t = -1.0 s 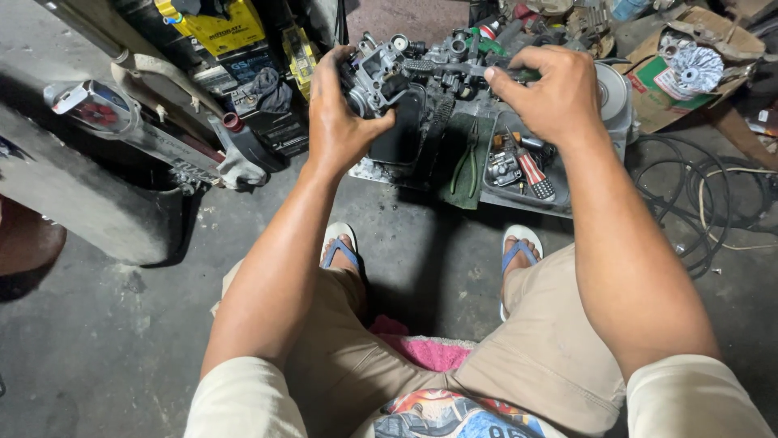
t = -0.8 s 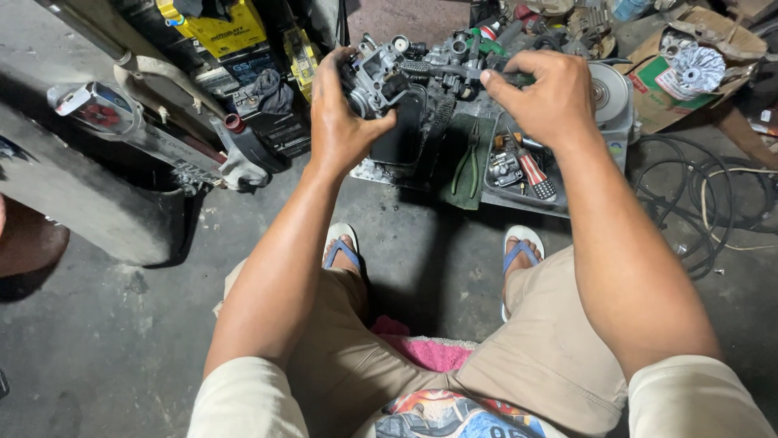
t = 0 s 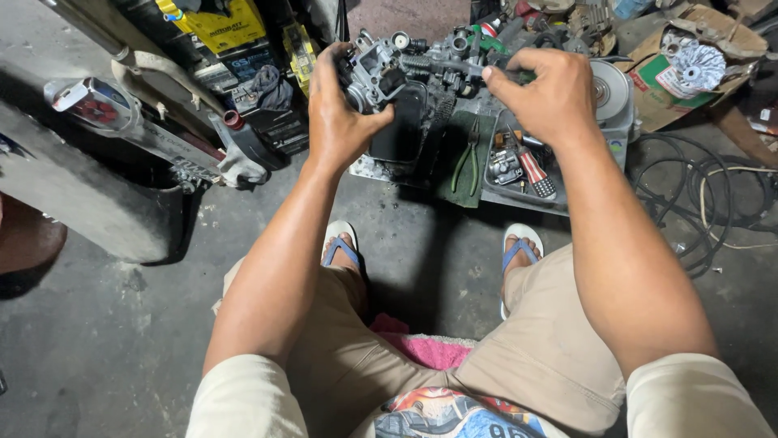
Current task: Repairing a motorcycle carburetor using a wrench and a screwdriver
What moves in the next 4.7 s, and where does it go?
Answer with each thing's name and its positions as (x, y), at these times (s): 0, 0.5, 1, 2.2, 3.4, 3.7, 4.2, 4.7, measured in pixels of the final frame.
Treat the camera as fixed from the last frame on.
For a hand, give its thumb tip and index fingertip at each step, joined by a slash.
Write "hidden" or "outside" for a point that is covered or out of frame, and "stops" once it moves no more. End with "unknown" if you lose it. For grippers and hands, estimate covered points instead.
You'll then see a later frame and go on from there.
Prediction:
silver metal carburetor: (372, 75) (373, 76) (373, 77) (378, 76) (388, 88) (373, 76) (385, 87) (377, 87)
green-handled screwdriver: (470, 69) (471, 68) (470, 71) (475, 60) (474, 66) (473, 59) (445, 116) (442, 122)
left hand: (386, 107)/(343, 45) (387, 107)/(344, 45) (387, 108)/(342, 45) (397, 108)/(353, 50) (395, 120)/(361, 52) (390, 106)/(348, 51) (365, 74)/(383, 82) (357, 80)/(377, 76)
right hand: (491, 74)/(511, 74) (490, 71)/(511, 69) (488, 77)/(507, 72) (491, 65)/(507, 63) (489, 72)/(508, 64) (506, 74)/(511, 67) (453, 123)/(456, 114) (449, 128)/(455, 132)

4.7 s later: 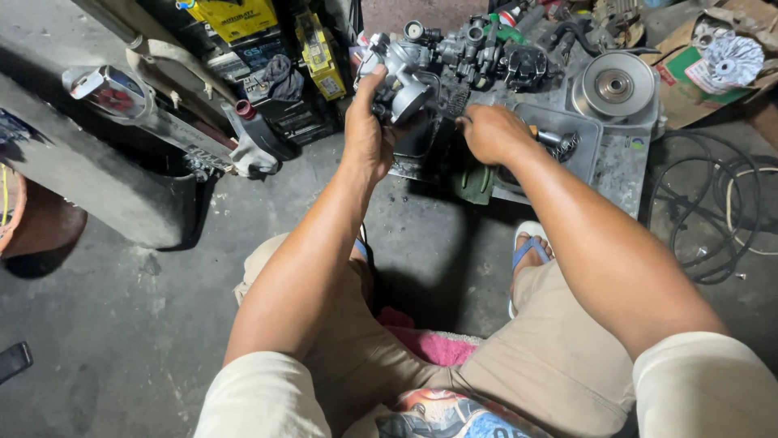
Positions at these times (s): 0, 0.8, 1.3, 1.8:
silver metal carburetor: (395, 80) (380, 92) stops
green-handled screwdriver: (459, 117) (471, 85) (466, 74) (474, 69)
left hand: (376, 72)/(395, 68) (406, 97)/(364, 97) (412, 106)/(357, 86) (418, 110)/(356, 74)
right hand: (466, 123)/(472, 128) (497, 98)/(500, 90) (478, 77)/(505, 91) (487, 71)/(516, 79)

